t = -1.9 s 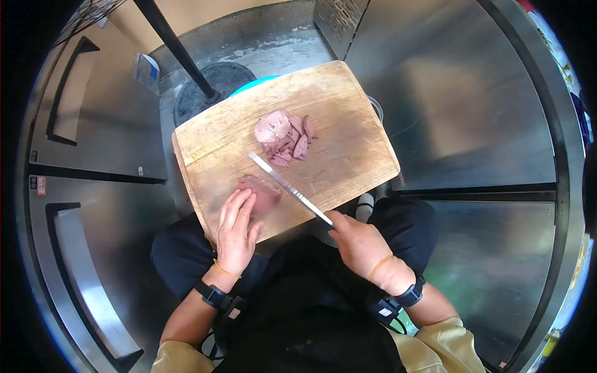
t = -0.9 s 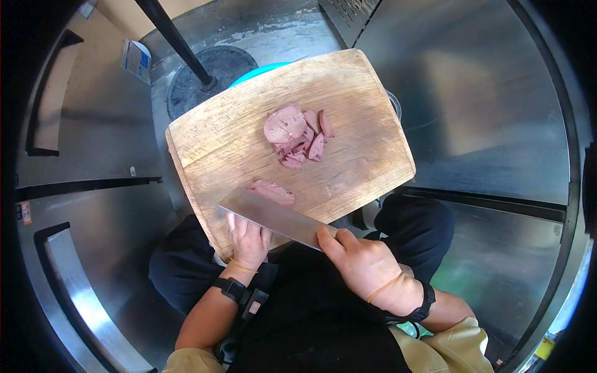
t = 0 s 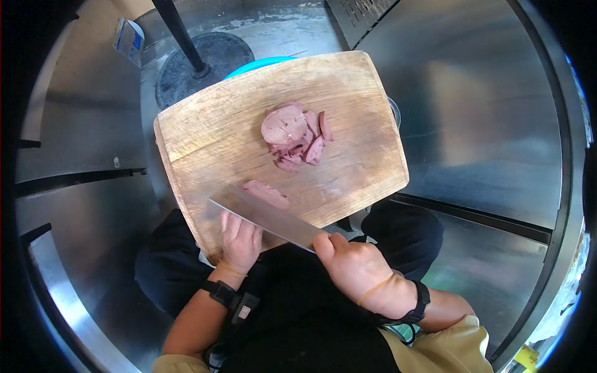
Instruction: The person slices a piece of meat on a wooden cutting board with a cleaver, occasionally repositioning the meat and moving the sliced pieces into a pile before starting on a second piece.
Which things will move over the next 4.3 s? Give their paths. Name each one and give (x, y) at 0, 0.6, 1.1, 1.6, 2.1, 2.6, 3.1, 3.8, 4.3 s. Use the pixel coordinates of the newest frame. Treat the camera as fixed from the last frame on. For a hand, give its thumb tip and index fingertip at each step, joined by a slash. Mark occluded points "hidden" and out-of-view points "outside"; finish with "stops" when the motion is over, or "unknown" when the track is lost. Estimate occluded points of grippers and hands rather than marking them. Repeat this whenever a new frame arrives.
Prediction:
steel cleaver with wooden handle: (268, 217) (266, 216) (264, 214) (264, 207) (258, 205) (243, 186) (302, 201) (419, 212) (410, 221)
chunk of pink meat: (263, 195) (262, 194) (262, 195) (261, 194) (259, 192) (254, 212) (264, 219) stops
left hand: (258, 223)/(255, 214) (260, 220)/(255, 212) (260, 222)/(255, 213) (265, 219)/(258, 211) (264, 222)/(259, 211) (257, 226)/(252, 213) (231, 185)/(261, 165) (300, 142)/(294, 128) (289, 338)/(302, 332)
right hand: (328, 250)/(329, 244) (327, 245)/(327, 241) (324, 247)/(323, 241) (321, 235)/(320, 229) (311, 228)/(310, 221) (307, 213)/(290, 196) (325, 262)/(318, 227) (415, 251)/(412, 231) (400, 261)/(399, 239)

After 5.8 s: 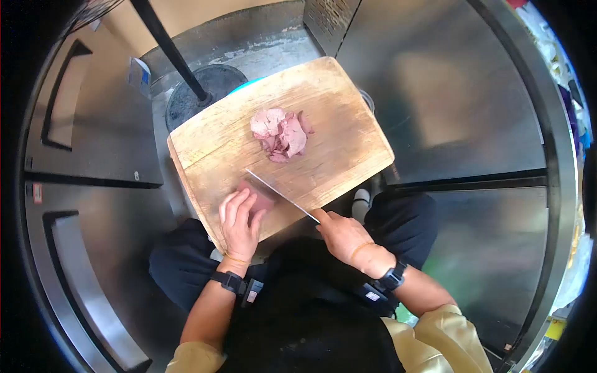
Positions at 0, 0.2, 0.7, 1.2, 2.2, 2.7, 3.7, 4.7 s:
steel cleaver with wooden handle: (284, 198) (275, 197) (265, 205) (262, 209) (261, 207) (258, 200) (252, 196) (251, 194)
left hand: (262, 214)/(254, 196) (260, 214)/(254, 196) (258, 217)/(242, 199) (257, 214)/(248, 201) (254, 216)/(251, 204) (257, 211)/(253, 201) stops
right hand: (324, 229)/(318, 218) (327, 232)/(316, 217) (317, 236)/(310, 222) (316, 243)/(307, 226) (315, 240)/(311, 228) (309, 229)/(308, 220) (301, 222)/(299, 213) (296, 217)/(296, 209)

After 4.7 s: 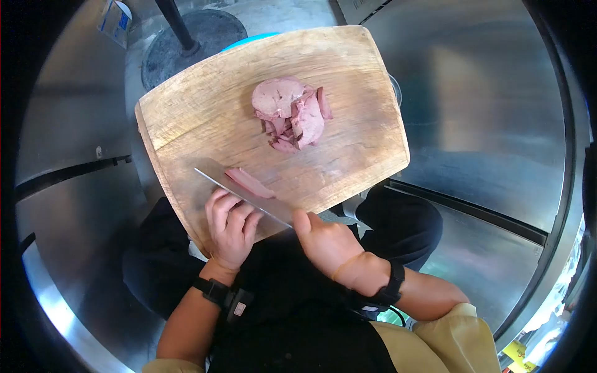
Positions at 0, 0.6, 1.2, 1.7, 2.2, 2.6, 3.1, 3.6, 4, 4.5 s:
steel cleaver with wooden handle: (247, 194) (253, 185) (319, 227) (388, 191) (287, 219) (268, 219) (263, 216) (260, 210) (257, 201) (249, 189)
chunk of pink meat: (248, 185) (248, 191) (248, 191) (248, 191) (247, 202) (243, 195) (247, 195) (249, 193) (248, 199) (255, 202)
left hand: (256, 213)/(253, 205) (213, 213)/(203, 186) (256, 202)/(282, 171) (274, 178)/(261, 143) (252, 221)/(249, 204) (243, 217)/(239, 199) (244, 216)/(240, 201) (241, 215)/(241, 205) (253, 212)/(248, 200) (252, 215)/(249, 200)
right hand: (303, 229)/(305, 220) (304, 248)/(305, 221) (350, 280)/(332, 244) (389, 244)/(387, 218) (352, 257)/(340, 240) (333, 256)/(324, 237) (329, 253)/(324, 237) (327, 247)/(325, 230) (328, 238)/(321, 224) (308, 227)/(304, 214)

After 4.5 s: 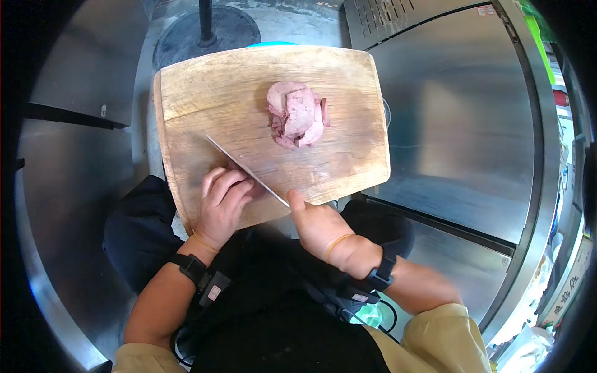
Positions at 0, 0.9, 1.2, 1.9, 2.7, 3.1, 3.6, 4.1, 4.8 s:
steel cleaver with wooden handle: (250, 173) (274, 175) (338, 208) (410, 193) (322, 193) (269, 193) (257, 192) (254, 190) (253, 185)
chunk of pink meat: (249, 189) (242, 184) (242, 184) (242, 184) (247, 185) (236, 182) (239, 183) (240, 184) (243, 190)
left hand: (246, 199)/(249, 182) (238, 171)/(256, 156) (284, 184)/(304, 163) (308, 133)/(306, 108) (252, 204)/(255, 187) (243, 197)/(244, 187) (240, 197)/(238, 181) (238, 195)/(240, 184) (244, 193)/(246, 188)
right hand: (298, 216)/(296, 204) (306, 240)/(308, 211) (349, 259)/(336, 223) (402, 232)/(398, 208) (336, 241)/(343, 228) (325, 242)/(320, 227) (315, 240)/(310, 220) (315, 234)/(311, 217) (310, 224)/(304, 210)

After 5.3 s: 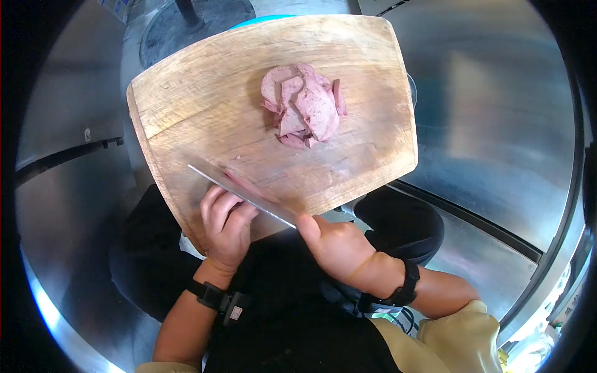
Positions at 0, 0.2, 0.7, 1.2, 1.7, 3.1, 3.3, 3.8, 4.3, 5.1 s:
steel cleaver with wooden handle: (245, 195) (237, 191) (239, 196) (356, 253) (438, 198) (341, 200) (329, 210) (314, 218) (307, 211) (302, 203)
chunk of pink meat: (247, 203) (247, 206) (254, 213) hidden hidden (292, 197) (283, 186) (272, 191) (282, 190) (282, 196)
thin meat slice: hidden hidden (248, 172) (284, 144) (318, 119) (317, 111) stops
left hand: (252, 208)/(253, 204) (251, 210)/(252, 204) (255, 224)/(253, 215) (308, 266)/(327, 224) (330, 134)/(324, 119) (288, 212)/(296, 197) (279, 209)/(285, 197) (269, 207)/(270, 198) (276, 206)/(281, 199) (283, 205)/(290, 200)
right hand: (313, 236)/(307, 224) (302, 229)/(300, 219) (310, 229)/(313, 220) (370, 298)/(361, 248) (428, 243)/(424, 211) (375, 249)/(375, 237) (379, 254)/(376, 241) (369, 259)/(366, 243) (366, 251)/(365, 236) (364, 242)/(360, 230)

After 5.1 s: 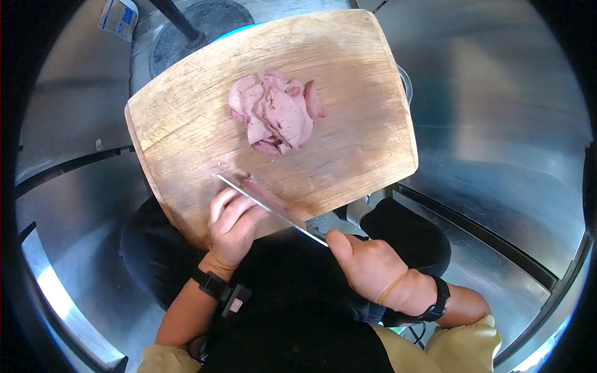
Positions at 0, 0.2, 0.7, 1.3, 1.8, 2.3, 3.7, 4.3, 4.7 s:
steel cleaver with wooden handle: (273, 211) (272, 208) (255, 200) (236, 171) (285, 280) (426, 242) (278, 225) (276, 230) (273, 225)
left hand: (260, 212)/(264, 207) (260, 212)/(264, 207) (258, 212)/(260, 209) (234, 217)/(220, 201) (219, 265)/(266, 227) (282, 143)/(280, 124) (253, 218)/(254, 208) (256, 220)/(252, 204) (254, 218)/(256, 210)
right hand: (340, 254)/(334, 241) (339, 252)/(332, 237) (317, 241)/(313, 228) (301, 230)/(292, 210) (322, 325)/(309, 281) (415, 284)/(417, 252) (340, 275)/(337, 262) (335, 276)/(333, 262) (336, 270)/(333, 258)

